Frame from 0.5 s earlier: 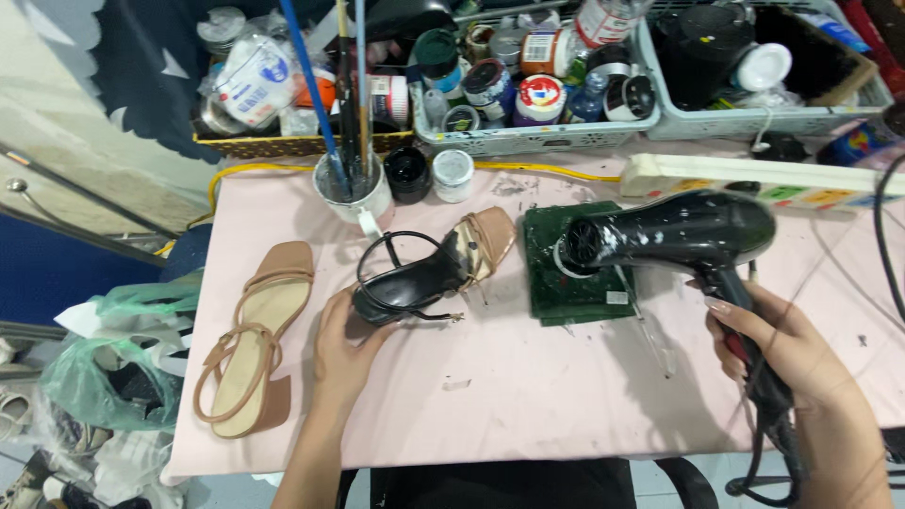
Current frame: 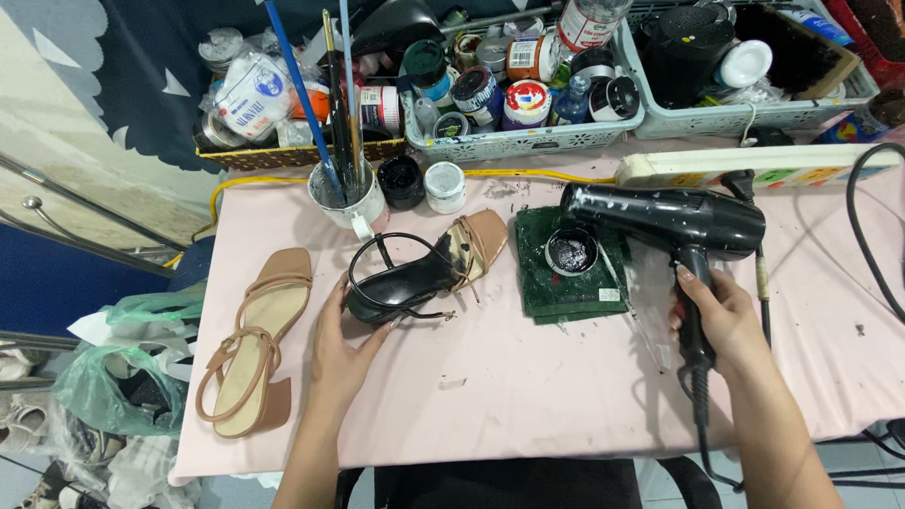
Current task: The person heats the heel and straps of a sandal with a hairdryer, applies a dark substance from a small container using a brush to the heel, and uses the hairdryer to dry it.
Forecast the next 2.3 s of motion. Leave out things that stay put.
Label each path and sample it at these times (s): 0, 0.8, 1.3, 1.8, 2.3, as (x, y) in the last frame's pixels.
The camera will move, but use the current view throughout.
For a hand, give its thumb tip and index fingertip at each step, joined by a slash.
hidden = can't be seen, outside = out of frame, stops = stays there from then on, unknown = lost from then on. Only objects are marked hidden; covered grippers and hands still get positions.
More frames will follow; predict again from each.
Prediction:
black hairdryer: (682, 226) (672, 201) stops
thin paintbrush with clear handle: (632, 311) (632, 311) (605, 278) (605, 279) (600, 273)
left hand: (390, 327)/(341, 278) (390, 333)/(346, 282) (388, 348)/(317, 281) (444, 336)/(433, 300) (469, 315)/(477, 296)
right hand: (682, 273)/(679, 284) (622, 308)/(644, 295) (626, 306)/(642, 299) (648, 298)/(660, 293) (650, 319)/(639, 296)

